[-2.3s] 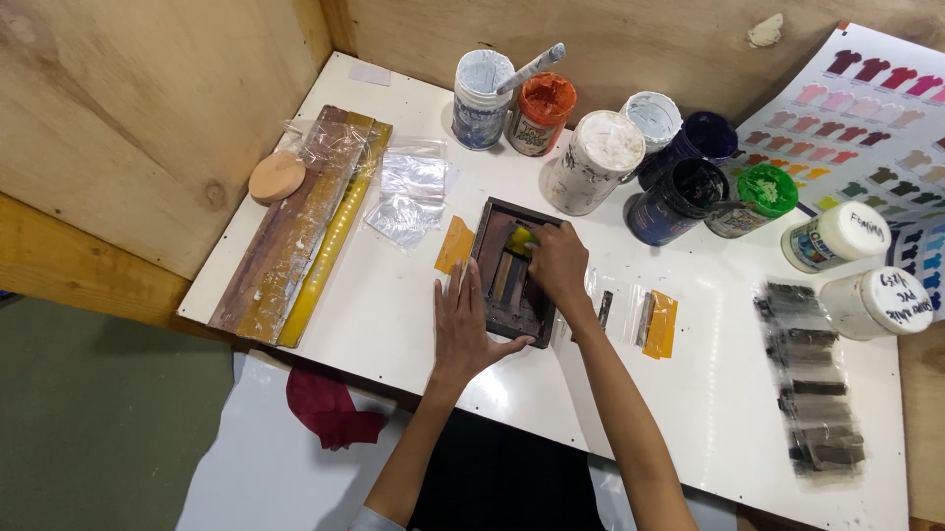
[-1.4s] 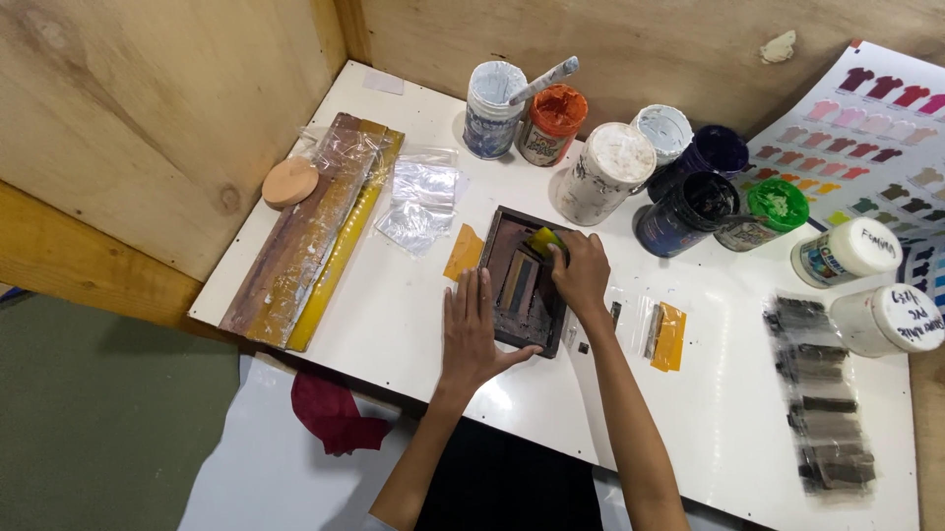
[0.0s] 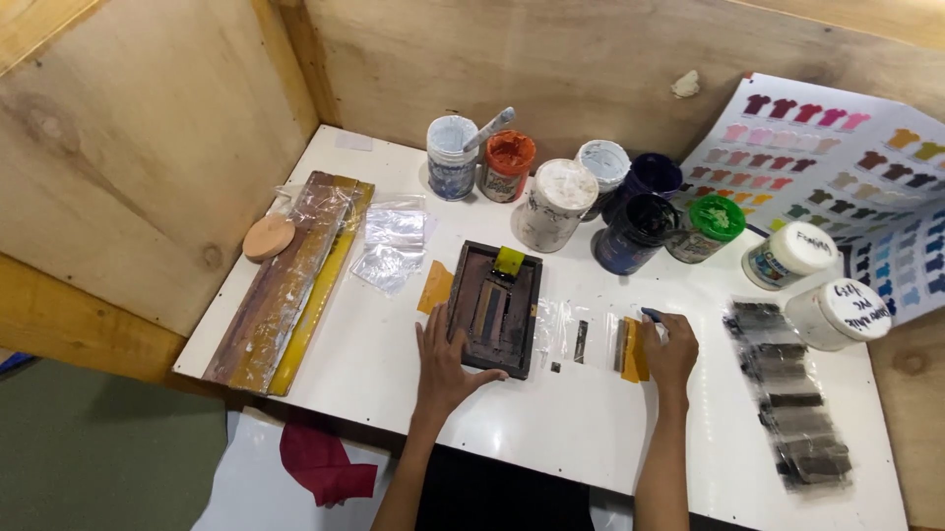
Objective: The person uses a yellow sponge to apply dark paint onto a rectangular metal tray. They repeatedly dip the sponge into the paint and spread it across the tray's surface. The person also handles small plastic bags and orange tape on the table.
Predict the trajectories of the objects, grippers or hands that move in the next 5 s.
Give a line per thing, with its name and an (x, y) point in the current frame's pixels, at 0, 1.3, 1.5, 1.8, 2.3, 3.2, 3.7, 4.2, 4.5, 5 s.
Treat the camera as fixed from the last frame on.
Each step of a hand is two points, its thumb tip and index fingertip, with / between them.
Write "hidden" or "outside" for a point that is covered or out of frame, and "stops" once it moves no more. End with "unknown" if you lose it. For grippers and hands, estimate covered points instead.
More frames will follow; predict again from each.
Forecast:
dark rectangular printing frame (tray): (493, 310) (490, 307) (491, 307) (489, 306) (489, 306) (487, 305) (486, 304) (479, 300) (449, 295) (442, 310)
small yellow sponge squeegee: (508, 263) (506, 259) (507, 259) (507, 257) (505, 256) (502, 255) (500, 255) (491, 251) (454, 244) (450, 258)
left hand: (509, 370)/(470, 347) (503, 368)/(463, 353) (503, 369)/(462, 354) (502, 368)/(461, 352) (499, 366)/(461, 352) (498, 365)/(460, 351) (497, 365)/(459, 352) (495, 362)/(454, 351) (472, 358)/(431, 349) (463, 376)/(422, 367)
right hand: (649, 318)/(649, 314) (643, 330)/(650, 325) (643, 329)/(651, 324) (643, 327)/(653, 323) (645, 328)/(653, 322) (643, 328)/(655, 322) (645, 328)/(653, 323) (644, 328)/(653, 324) (641, 326)/(645, 323) (669, 327)/(676, 313)

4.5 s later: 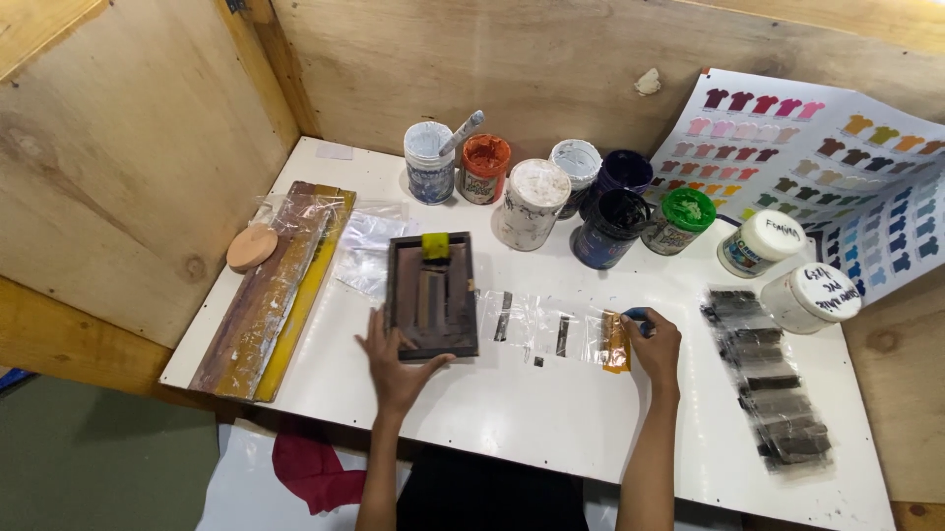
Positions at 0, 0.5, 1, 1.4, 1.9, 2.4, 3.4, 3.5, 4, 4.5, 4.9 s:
dark rectangular printing frame (tray): (433, 296) (427, 312) (431, 316) stops
small yellow sponge squeegee: (436, 246) (433, 260) (441, 266) stops
strip of plastic bags with black prints: (543, 327) (562, 324) (579, 326) (580, 326) (593, 340) (629, 401) (776, 381) (778, 386) (775, 375) stops
left hand: (455, 356)/(414, 349) (446, 373)/(406, 367) (452, 375)/(412, 366) (454, 374)/(415, 365) (529, 445)/(552, 449) (556, 367)/(610, 368) (694, 288)/(703, 303) (702, 285)/(697, 300) (717, 276)/(737, 284) (739, 281)/(734, 270) (734, 282)/(736, 267)
right hand: (622, 319)/(626, 316) (649, 318)/(654, 304) (680, 312)/(673, 316) (671, 312)/(672, 311) (694, 348)/(704, 348) (729, 430)/(741, 434) (890, 467)/(907, 483) (891, 469)/(911, 481) (881, 448)/(903, 464) stops

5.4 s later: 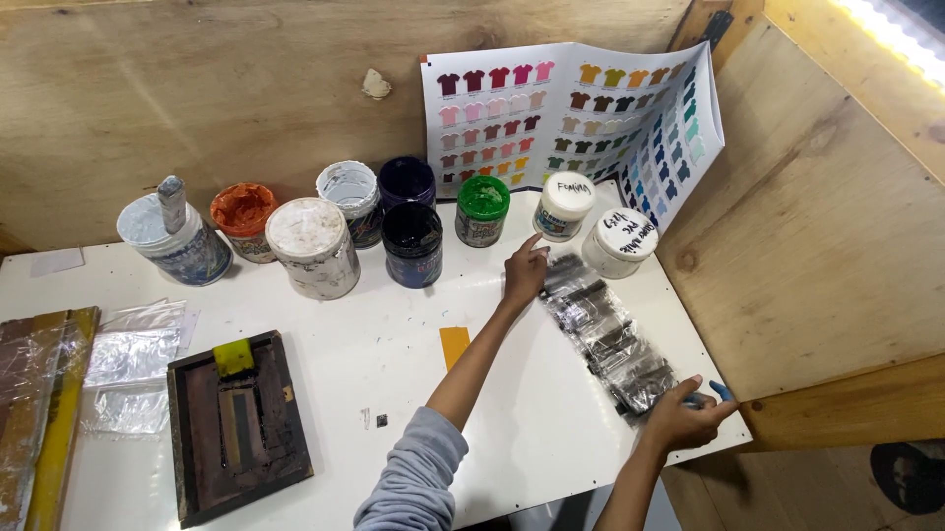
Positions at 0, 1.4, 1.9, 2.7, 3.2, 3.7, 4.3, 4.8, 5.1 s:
long strip of clear plastic bags: hidden hidden hidden hidden hidden hidden (51, 352) outside outside
left hand: (540, 254)/(541, 232) (224, 426)/(190, 388) (58, 440)/(33, 426) (137, 424)/(124, 415) (113, 433)/(114, 417) (105, 395)/(87, 402) (1, 328)/outside outside outside
right hand: (701, 380)/(712, 397) (457, 329)/(456, 293) (548, 308)/(510, 280) (523, 306)/(502, 296) (511, 311)/(498, 303) (506, 313)/(495, 304) (505, 313)/(494, 306) (468, 328)/(462, 316) (313, 422)/(316, 385)

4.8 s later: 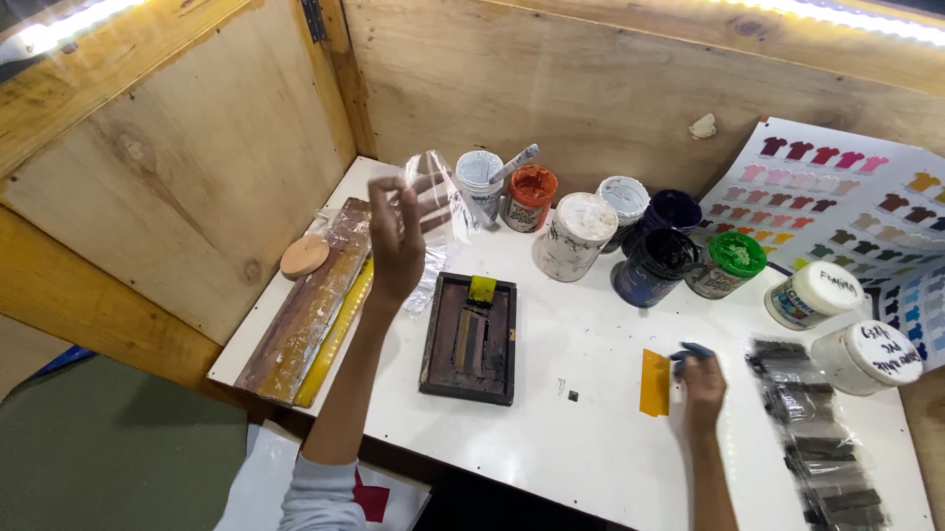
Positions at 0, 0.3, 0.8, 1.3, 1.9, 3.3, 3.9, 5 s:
dark rectangular printing frame (tray): (470, 338) (470, 338) (457, 343) (430, 347) (430, 341) (430, 341) (381, 361) (320, 354)
small yellow sponge squeegee: (481, 289) (481, 289) (480, 293) (475, 296) (467, 301) (467, 301) (414, 307) (345, 301)
long strip of clear plastic bags: (436, 199) (453, 217) (390, 242) (475, 309) (600, 357) (569, 379) stops
left hand: (409, 191)/(411, 191) (371, 224)/(381, 211) (325, 244)/(338, 237) (431, 271)/(444, 266) (569, 315)/(576, 330) (384, 328)/(374, 322) (333, 364)/(325, 355) (441, 307)/(432, 285)
right hand: (688, 359)/(685, 346) (539, 366)/(550, 340) (481, 379)/(502, 336) (451, 365)/(479, 348) (577, 331)/(563, 314) (646, 340)/(653, 335) stops

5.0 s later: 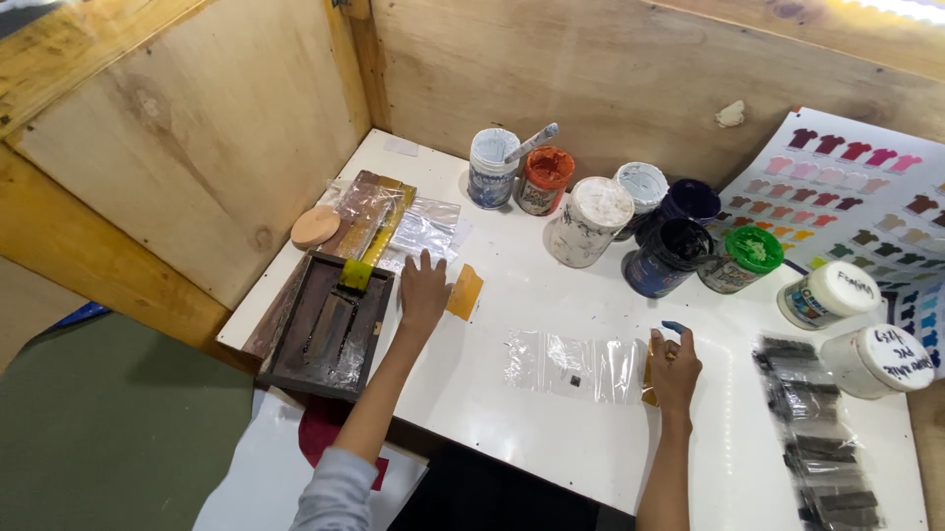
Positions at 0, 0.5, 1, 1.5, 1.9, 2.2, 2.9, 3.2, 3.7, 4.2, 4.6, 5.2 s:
long strip of clear plastic bags: (574, 366) (574, 366) (574, 366) (574, 366) (574, 366) (574, 366) (574, 366) (574, 366) (574, 366) (573, 366) (575, 343) (564, 340)
clear folded plastic bag: (425, 224) (425, 224) (438, 210) (439, 211) (436, 210) (426, 187) (393, 165) (438, 214) stops
left hand: (450, 286)/(442, 263) (436, 249)/(440, 251) (447, 235)/(452, 234) (443, 241)/(443, 203) (441, 225)/(437, 223) (403, 187)/(407, 192) (383, 168)/(389, 155) (435, 232)/(450, 225) (509, 312)/(508, 292) (515, 345)/(516, 332) (516, 312)/(512, 297) (493, 298)/(489, 295)

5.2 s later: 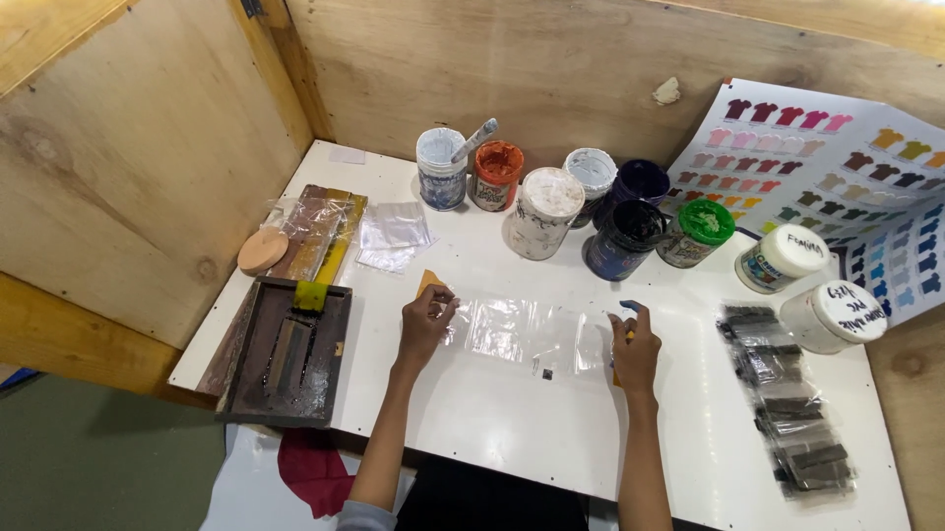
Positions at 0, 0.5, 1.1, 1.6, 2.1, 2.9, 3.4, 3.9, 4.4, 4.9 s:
left hand: (456, 302)/(451, 299) (455, 302)/(451, 295) (455, 301)/(453, 293) (456, 302)/(452, 294) (453, 300)/(451, 292) (453, 300)/(453, 296) (448, 296)/(448, 290) (496, 331)/(503, 319) (474, 309)/(473, 308) (490, 321)/(486, 321)
right hand: (616, 316)/(626, 308) (606, 323)/(620, 308) (609, 321)/(634, 302) (605, 320)/(637, 299) (608, 321)/(633, 299) (604, 322)/(625, 295) (617, 323)/(638, 304) (555, 328)/(572, 296) (610, 318)/(629, 300) (571, 321)/(587, 297)

